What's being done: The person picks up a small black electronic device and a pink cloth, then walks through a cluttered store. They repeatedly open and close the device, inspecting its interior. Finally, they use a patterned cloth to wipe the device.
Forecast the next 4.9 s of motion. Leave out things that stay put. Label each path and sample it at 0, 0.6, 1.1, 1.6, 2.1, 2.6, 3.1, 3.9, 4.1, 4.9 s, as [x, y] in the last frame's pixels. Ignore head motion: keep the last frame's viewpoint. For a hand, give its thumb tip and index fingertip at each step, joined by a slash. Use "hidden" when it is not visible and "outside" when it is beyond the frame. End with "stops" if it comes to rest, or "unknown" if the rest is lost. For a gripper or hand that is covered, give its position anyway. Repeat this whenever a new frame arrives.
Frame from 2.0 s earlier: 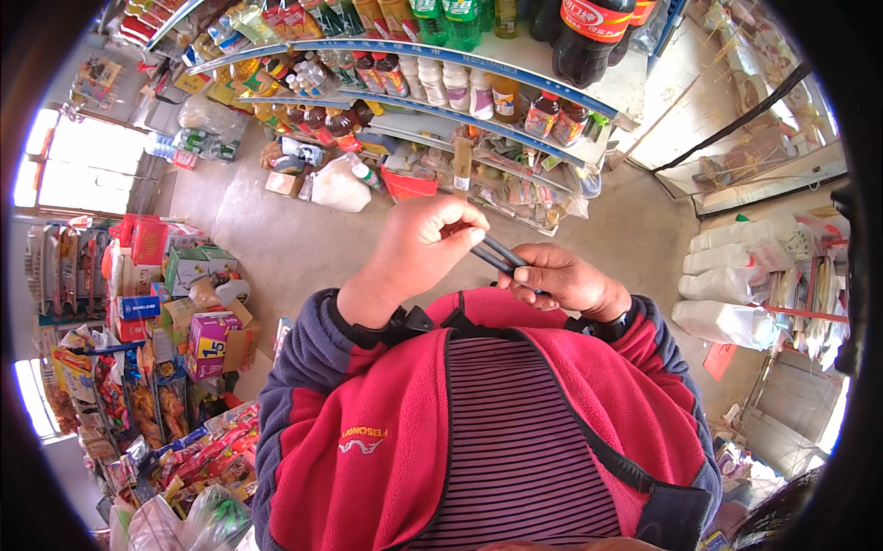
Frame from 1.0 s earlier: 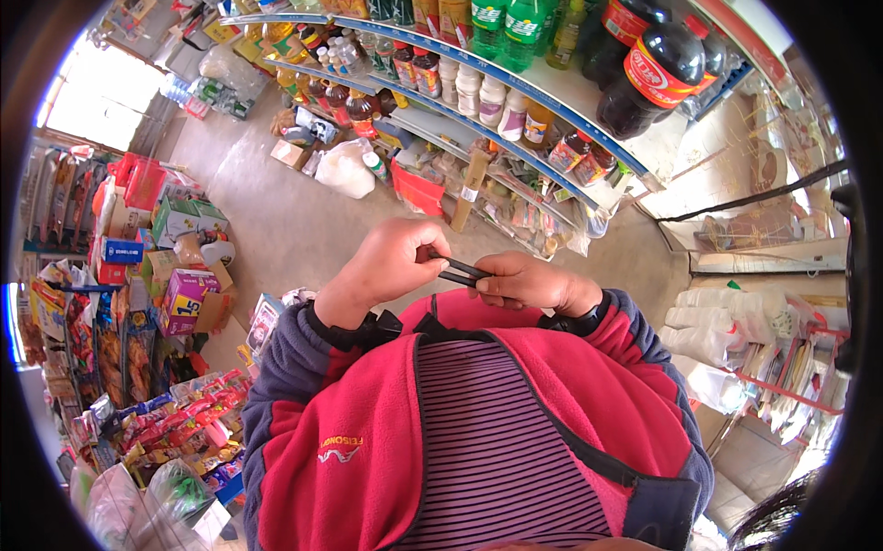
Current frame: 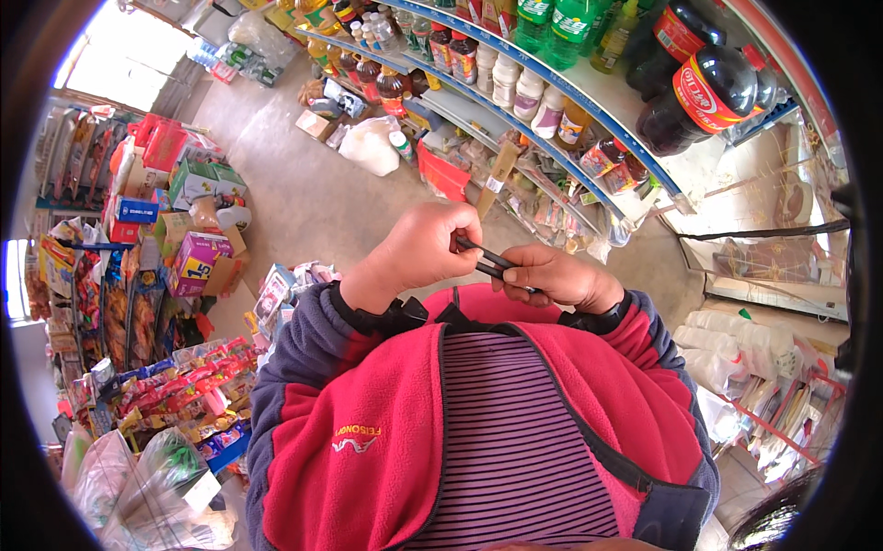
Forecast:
small black two-handled tool: [495, 266] [517, 266] [556, 280] [561, 290] [559, 278] [480, 269] [342, 218] [206, 214] [195, 197] [151, 220]
left hand: [468, 248]/[474, 241] [485, 246]/[494, 236] [527, 263]/[534, 235] [551, 274]/[549, 252] [517, 242]/[506, 232] [467, 264]/[463, 255] [314, 216]/[315, 219] [188, 226]/[193, 227] [179, 212]/[183, 212] [148, 224]/[150, 226]
right hand: [506, 273]/[500, 290] [529, 275]/[520, 293] [569, 293]/[547, 306] [571, 307]/[551, 317] [575, 298]/[554, 308] [497, 286]/[486, 294] [370, 217]/[368, 225] [215, 204]/[221, 211] [203, 186]/[209, 191] [154, 216]/[156, 213]

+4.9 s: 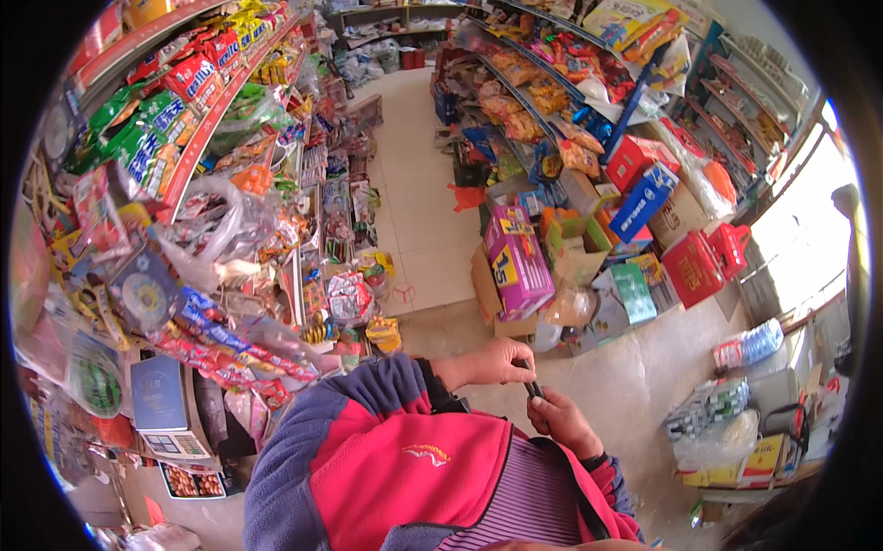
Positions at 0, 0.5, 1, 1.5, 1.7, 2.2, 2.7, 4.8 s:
small black two-handled tool: [533, 387] [588, 260] [495, 162] [469, 105] [475, 94] [437, 59] [435, 45] [411, 15]
left hand: [531, 378]/[527, 376] [445, 223]/[446, 225] [385, 193]/[386, 191] [372, 116]/[374, 116] [380, 100]/[380, 100] [370, 74]/[371, 72] [374, 49]/[375, 49] [372, 21]/[372, 21]
right hand: [533, 399]/[532, 408] [587, 267]/[584, 270] [496, 166]/[494, 168] [468, 107]/[470, 109] [474, 96]/[475, 98] [437, 61]/[438, 63] [434, 45]/[434, 46] [411, 16]/[411, 16]

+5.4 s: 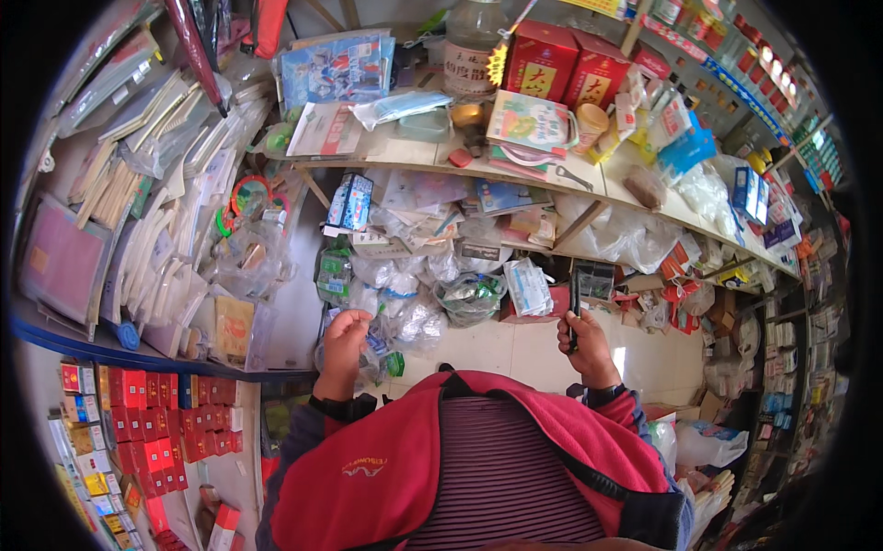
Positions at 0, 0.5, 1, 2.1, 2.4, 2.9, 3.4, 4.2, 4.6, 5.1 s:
small black two-handled tool: [574, 306] [493, 244] [514, 250] [515, 265] [489, 264] [504, 263] [532, 264] [543, 273] [537, 275] [528, 274]
left hand: [364, 323]/[368, 318] [309, 343]/[312, 339] [323, 330]/[323, 323] [330, 373]/[328, 364] [323, 406]/[324, 400] [336, 398]/[332, 391] [353, 372]/[352, 367] [366, 364]/[368, 364] [362, 369]/[363, 365] [358, 379]/[356, 370]
right hand: [568, 313]/[567, 317] [489, 255]/[494, 261] [509, 259]/[510, 261] [511, 279]/[514, 279] [485, 276]/[489, 277] [502, 277]/[505, 277] [528, 278]/[530, 278] [538, 284]/[541, 287] [533, 285]/[536, 288] [525, 287]/[526, 288]

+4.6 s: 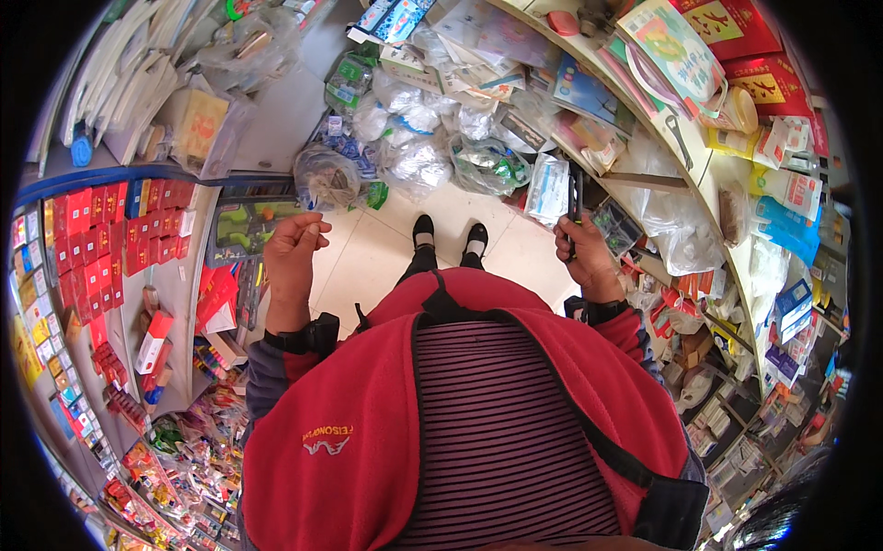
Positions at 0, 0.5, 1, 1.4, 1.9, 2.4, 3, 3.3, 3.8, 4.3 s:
small black two-handled tool: [574, 208] [565, 200] [503, 176] [396, 200] [314, 248] [242, 294] [209, 374] [215, 408] [214, 395] [224, 359]
left hand: [313, 222]/[317, 215] [305, 230]/[308, 219] [290, 258]/[286, 247] [341, 253]/[330, 231] [290, 270]/[294, 261] [228, 317]/[227, 305] [213, 395]/[204, 385] [226, 424]/[217, 417] [226, 419]/[219, 408] [233, 382]/[226, 374]
right hand: [562, 215]/[564, 221] [552, 211]/[553, 214] [501, 193]/[493, 198] [406, 221]/[409, 226] [334, 257]/[335, 262] [258, 298]/[265, 302] [218, 372]/[226, 374] [219, 405]/[229, 404] [221, 388]/[231, 389] [234, 355]/[243, 356]

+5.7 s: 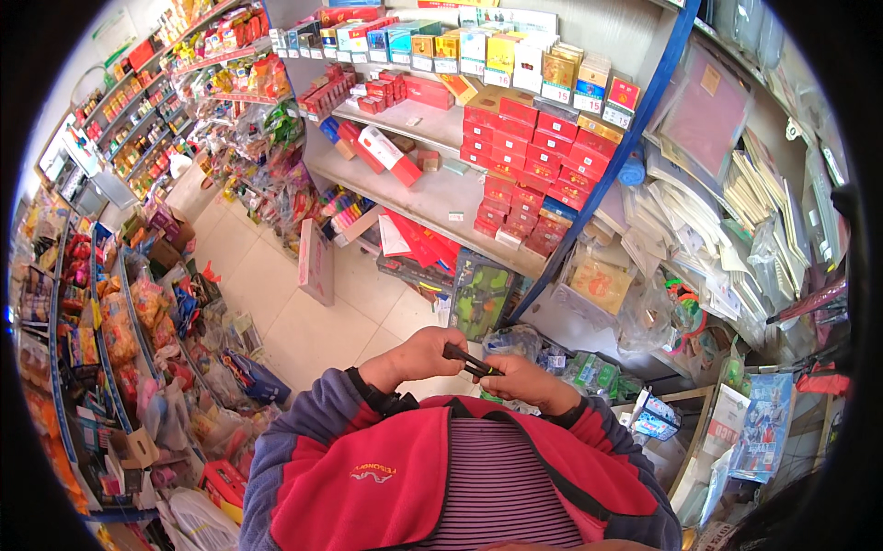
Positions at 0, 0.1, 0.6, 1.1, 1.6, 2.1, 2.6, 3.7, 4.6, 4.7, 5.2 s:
small black two-handled tool: [475, 365] [475, 363] [465, 356] [458, 363] [443, 375] [445, 394] [510, 445] [523, 496] [537, 513] [536, 513] [521, 498]
left hand: [457, 364]/[458, 357] [452, 361]/[455, 354] [462, 362]/[464, 353] [457, 370]/[457, 362] [435, 379]/[435, 374] [438, 394]/[432, 394] [505, 436]/[501, 432] [481, 432]/[485, 430] [460, 430]/[462, 429] stops
right hand: [482, 382]/[478, 383] [482, 379]/[478, 383] [476, 370]/[473, 376] [467, 378]/[469, 385] [451, 388]/[456, 392] [451, 407]/[449, 406] [511, 460]/[506, 462] [518, 496]/[514, 500] [533, 512]/[530, 517] [532, 513]/[529, 518] [520, 502]/[520, 505]

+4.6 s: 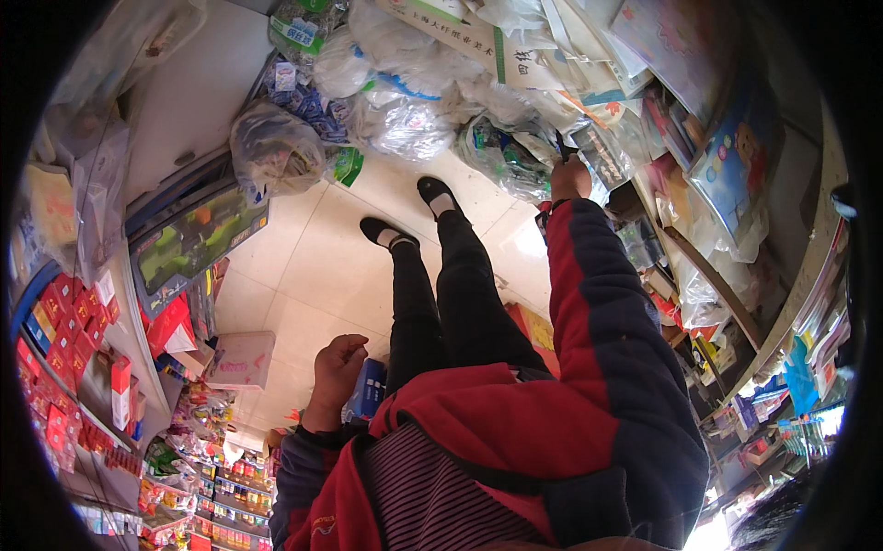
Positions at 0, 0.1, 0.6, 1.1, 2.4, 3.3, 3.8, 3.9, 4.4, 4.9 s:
small black two-handled tool: [563, 149] [562, 150] [526, 170] [573, 163] [362, 250] [285, 516] [296, 515] [292, 516] [256, 510] [248, 506]
left hand: [362, 351]/[362, 340] [361, 349]/[362, 339] [365, 347]/[366, 337] [375, 347]/[375, 336] [312, 456]/[311, 451] [290, 524]/[285, 521] [302, 518]/[299, 517] [296, 518]/[295, 517] [260, 513]/[258, 512] [253, 507]/[252, 506]
right hand: [559, 158]/[565, 161] [560, 160]/[567, 164] [532, 177]/[536, 175] [566, 175]/[570, 177] [372, 271]/[396, 262] [289, 514]/[290, 508] [291, 515]/[291, 510] [288, 515]/[287, 511] [253, 509]/[253, 506] [245, 506]/[245, 503]

